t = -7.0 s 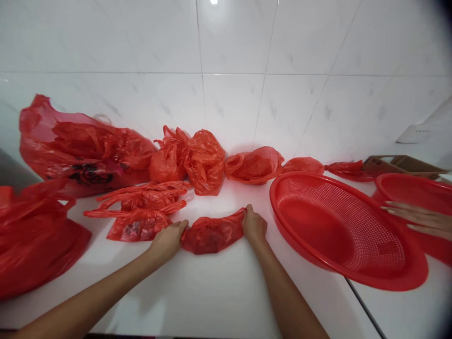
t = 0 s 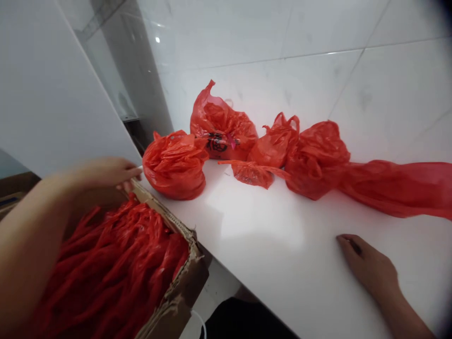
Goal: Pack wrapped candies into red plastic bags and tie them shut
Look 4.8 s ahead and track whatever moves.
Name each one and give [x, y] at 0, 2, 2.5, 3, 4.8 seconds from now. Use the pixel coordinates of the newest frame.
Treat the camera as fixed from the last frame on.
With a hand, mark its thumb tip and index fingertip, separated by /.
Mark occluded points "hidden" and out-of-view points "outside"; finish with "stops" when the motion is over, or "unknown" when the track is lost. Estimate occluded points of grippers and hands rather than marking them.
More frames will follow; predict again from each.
right hand: [339, 237]/[338, 239] [409, 184]/[396, 187] unknown

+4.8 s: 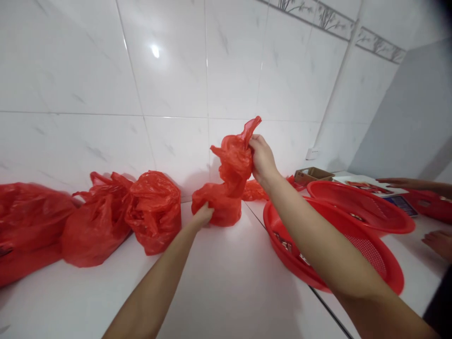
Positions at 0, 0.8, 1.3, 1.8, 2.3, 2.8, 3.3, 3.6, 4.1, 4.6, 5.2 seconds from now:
small red plastic bag: [235, 158] [241, 283] [216, 301] [223, 311] [208, 292] [204, 304] outside outside outside outside outside
handful of wrapped candies: hidden hidden hidden hidden hidden hidden [291, 251] [291, 251] [263, 239] [272, 239] [231, 333]
right hand: [248, 138]/[249, 140] [275, 236]/[271, 231] [256, 303]/[242, 263] [254, 279]/[244, 254] [221, 223]/[221, 216] [239, 324]/[227, 313] [310, 284]/[299, 263] [273, 257]/[267, 243] [255, 233]/[259, 235] [270, 238]/[265, 231] [234, 309]/[223, 292]

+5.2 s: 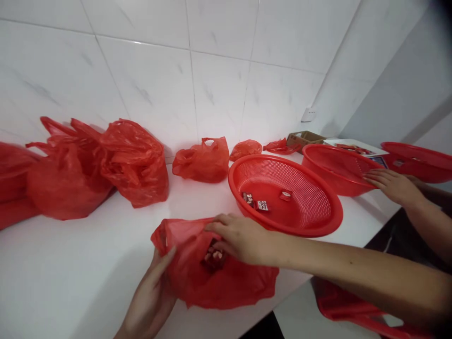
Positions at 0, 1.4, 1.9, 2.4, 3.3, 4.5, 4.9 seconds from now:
small red plastic bag: [212, 268] [208, 265] [208, 259] [209, 259] [199, 257] [232, 249] [260, 240]
red plastic colander basket: [284, 195] [284, 195] [284, 195] [284, 195] [292, 184] [366, 158] [366, 158]
red plastic colander basket: [343, 169] [343, 169] [343, 169] [343, 169] [343, 169] [316, 126] [328, 157]
handful of wrapped candies: [214, 255] [200, 267] [200, 267] [200, 267] [200, 267] hidden hidden
handful of wrapped candies: [256, 202] [214, 251] [215, 248] [215, 248] [215, 248] hidden hidden
red wrapped candy: [285, 195] [285, 195] [280, 195] [257, 187] hidden hidden hidden
left hand: [176, 243]/[173, 228] [178, 244]/[163, 224] [180, 245]/[164, 224] [179, 245]/[162, 223] [156, 238]/[157, 224] [219, 246]/[216, 240] [265, 209]/[269, 211]
right hand: [218, 239]/[208, 228] [219, 228]/[205, 218] [272, 192]/[271, 190] [251, 186]/[249, 187] [289, 212]/[279, 202] [351, 154]/[336, 146] [400, 207]/[358, 207]

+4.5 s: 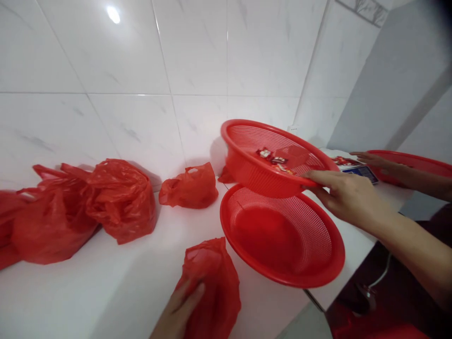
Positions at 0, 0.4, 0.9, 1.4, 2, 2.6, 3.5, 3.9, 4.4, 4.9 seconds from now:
small red plastic bag: [210, 290] [238, 281] [156, 314] [145, 329] [111, 251] [105, 295] [160, 275] [150, 287] [166, 280] [176, 268]
red plastic colander basket: [277, 160] [256, 202] [249, 221] [268, 211] stops
left hand: [196, 288]/[196, 280] [242, 242]/[247, 243] [92, 304]/[100, 287] outside/[69, 330] outside/[3, 220] [147, 205]/[160, 212] [141, 240]/[148, 228] [107, 263]/[122, 265] [145, 247]/[152, 254] [150, 259]/[157, 257]
right hand: [312, 184]/[300, 175] [336, 251]/[303, 249] [286, 258]/[266, 254] [169, 243]/[183, 224] [158, 163]/[160, 154] [100, 192]/[80, 181] [151, 238]/[140, 230] [186, 244]/[188, 256] [178, 241]/[181, 245] [194, 233]/[197, 237]

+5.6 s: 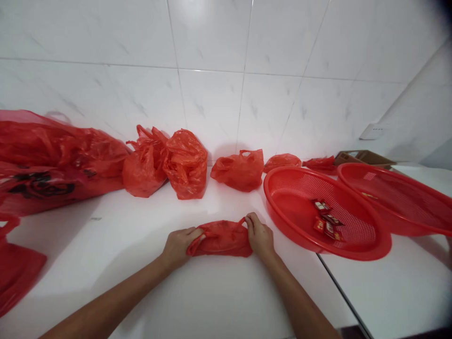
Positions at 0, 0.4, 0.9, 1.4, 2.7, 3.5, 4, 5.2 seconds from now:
small red plastic bag: [222, 238] [223, 239] [212, 239] [223, 236] [133, 211] stops
small red plastic bag: hidden hidden hidden hidden hidden [235, 166] [246, 159] [210, 268]
left hand: [203, 235]/[202, 242] [205, 231]/[207, 236] [184, 239]/[179, 253] [230, 220]/[235, 217] [216, 192]/[221, 191] [226, 181]/[225, 164] [196, 147]/[225, 152] [197, 232]/[195, 224]
right hand: [249, 218]/[246, 223] [245, 221]/[247, 224] [252, 218]/[250, 221] [219, 195]/[221, 202] [244, 168]/[240, 167] [237, 146]/[238, 149] [274, 142]/[275, 142] [228, 273]/[222, 274]

